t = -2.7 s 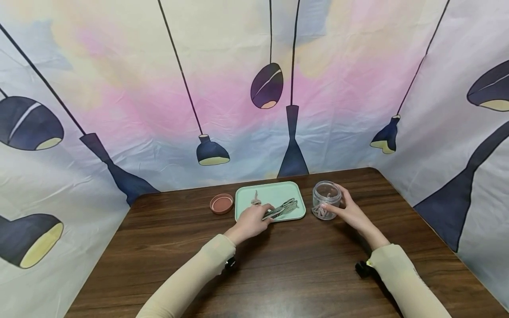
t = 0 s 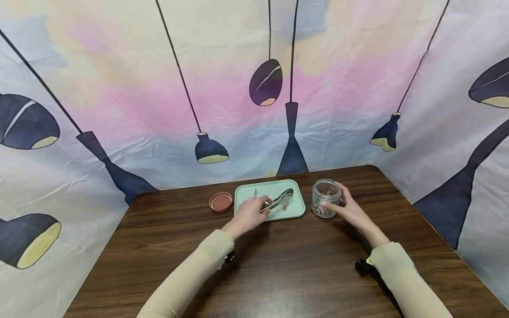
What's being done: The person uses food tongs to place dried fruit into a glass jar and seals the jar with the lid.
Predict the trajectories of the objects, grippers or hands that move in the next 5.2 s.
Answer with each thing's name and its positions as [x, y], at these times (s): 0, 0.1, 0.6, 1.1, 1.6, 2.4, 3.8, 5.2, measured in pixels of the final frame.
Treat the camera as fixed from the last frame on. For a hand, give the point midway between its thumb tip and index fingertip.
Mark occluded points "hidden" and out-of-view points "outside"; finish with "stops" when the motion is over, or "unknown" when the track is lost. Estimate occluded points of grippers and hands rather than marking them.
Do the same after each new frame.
metal food tongs: [276, 201] [275, 201] [275, 207] [273, 206] [273, 206] [273, 203] [297, 171] [312, 186]
pinkish dried fruit strip: [285, 206] [285, 206] hidden hidden hidden [284, 200] [311, 163] [330, 179]
left hand: [265, 208] [264, 208] [264, 211] [262, 211] [263, 211] [264, 210] [286, 177] [300, 192]

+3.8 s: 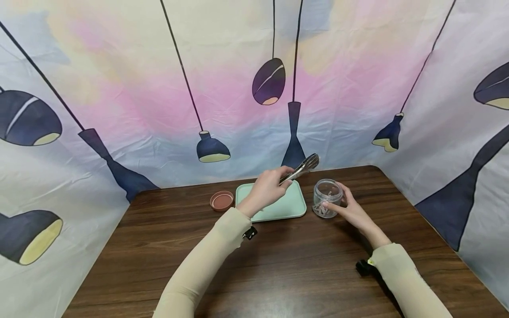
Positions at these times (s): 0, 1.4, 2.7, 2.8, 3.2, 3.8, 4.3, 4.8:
metal food tongs: [299, 170] [314, 186] [294, 177] [286, 176] [262, 175] [245, 186] [243, 198] [246, 202]
pinkish dried fruit strip: [313, 163] [332, 179] hidden hidden hidden hidden hidden hidden
left hand: [288, 177] [302, 192] [280, 183] [273, 182] [251, 181] [231, 193] [230, 205] [234, 208]

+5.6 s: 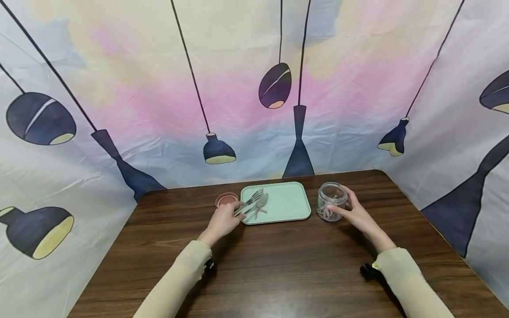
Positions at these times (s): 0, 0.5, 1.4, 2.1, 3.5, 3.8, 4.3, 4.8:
metal food tongs: [250, 204] [247, 200] [248, 203] [246, 197] [268, 164] [280, 161] [293, 172] [320, 177]
pinkish dried fruit strip: [261, 195] [261, 195] [260, 194] [256, 192] [280, 154] [297, 150] [307, 169] [335, 173]
left hand: [239, 210] [237, 206] [238, 208] [235, 203] [256, 172] [267, 171] [279, 180] [305, 184]

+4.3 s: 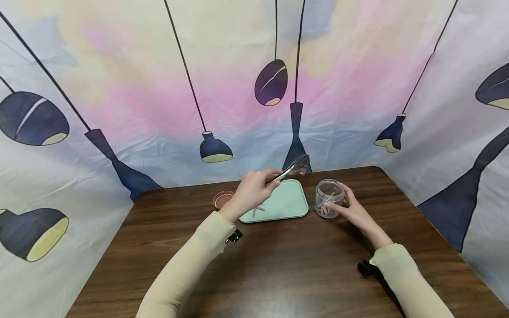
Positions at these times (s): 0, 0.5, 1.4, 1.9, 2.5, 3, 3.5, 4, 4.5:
metal food tongs: [289, 170] [317, 175] [331, 184] [328, 181] [325, 186] [327, 188] [304, 182] [272, 177] [243, 185]
pinkish dried fruit strip: [304, 167] [332, 171] [344, 180] [340, 178] [339, 184] hidden hidden hidden hidden
left hand: [276, 179] [302, 182] [318, 190] [313, 188] [311, 192] [311, 193] [295, 187] [259, 183] [231, 190]

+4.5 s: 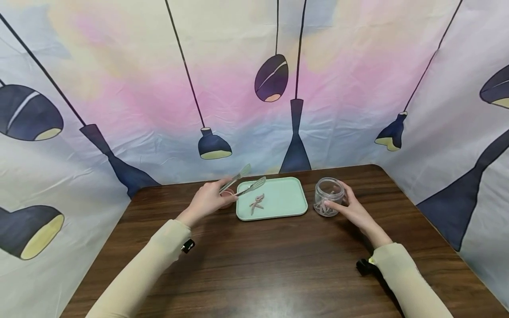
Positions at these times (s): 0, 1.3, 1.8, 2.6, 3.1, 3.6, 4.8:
metal food tongs: [243, 183] [247, 195] [245, 197] [244, 198] [244, 197] [250, 187] [299, 175]
pinkish dried fruit strip: [259, 198] hidden hidden [256, 193] [256, 192] [262, 180] [313, 168]
left hand: [230, 188] [235, 200] [233, 201] [234, 204] [234, 204] [239, 192] [287, 183]

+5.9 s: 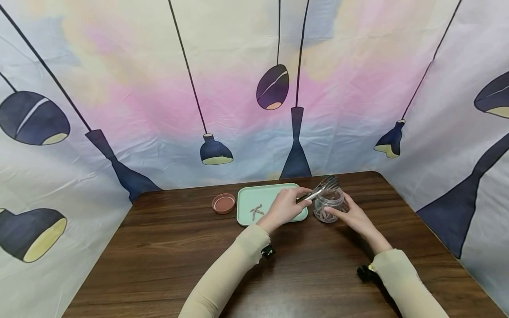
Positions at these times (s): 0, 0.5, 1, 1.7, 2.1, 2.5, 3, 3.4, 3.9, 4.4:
metal food tongs: [318, 190] [319, 190] [322, 194] [323, 194] [315, 193] [290, 188] [255, 188] [243, 196] [245, 204] [246, 206]
left hand: [307, 197] [307, 198] [309, 199] [308, 199] [300, 200] [276, 196] [242, 193] [231, 200] [233, 211] [235, 213]

